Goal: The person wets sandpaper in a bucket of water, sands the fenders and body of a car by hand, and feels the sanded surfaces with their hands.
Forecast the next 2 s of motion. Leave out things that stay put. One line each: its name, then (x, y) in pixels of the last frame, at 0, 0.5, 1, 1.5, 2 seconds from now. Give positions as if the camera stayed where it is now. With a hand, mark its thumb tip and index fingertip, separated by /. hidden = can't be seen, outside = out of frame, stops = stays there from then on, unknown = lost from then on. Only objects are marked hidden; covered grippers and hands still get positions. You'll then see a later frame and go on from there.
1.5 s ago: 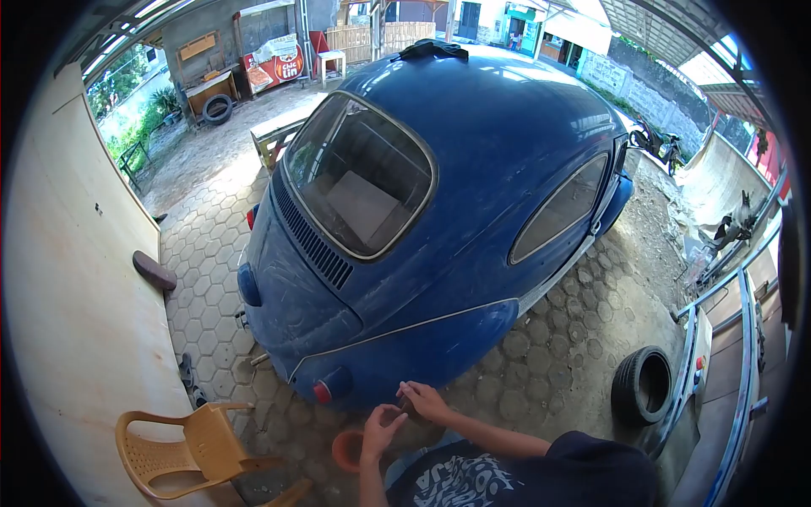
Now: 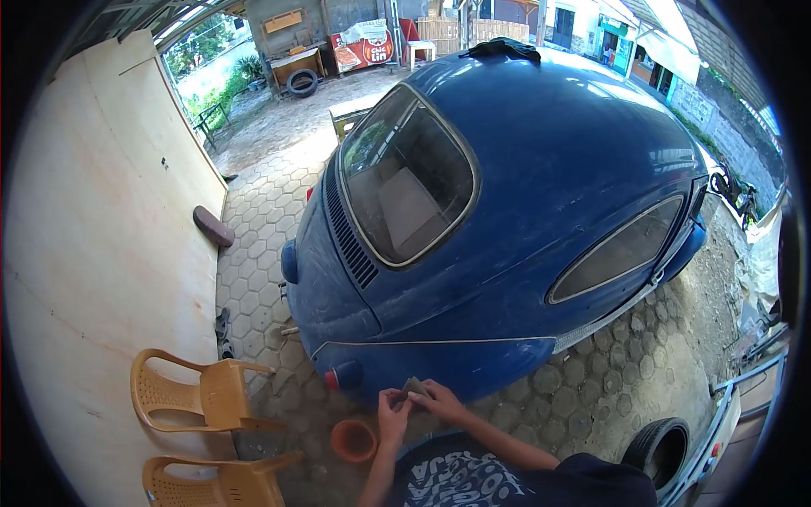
small folded piece of sandpaper: (413, 388) (437, 365) (376, 364) (367, 368) (356, 364)
left hand: (410, 397)/(400, 391) (401, 446)/(398, 448) (421, 467)/(408, 468) (416, 468)/(409, 473) (415, 472)/(409, 476)
right hand: (411, 396)/(410, 391) (436, 374)/(434, 366) (383, 365)/(372, 356) (373, 369)/(363, 361) (360, 365)/(351, 356)

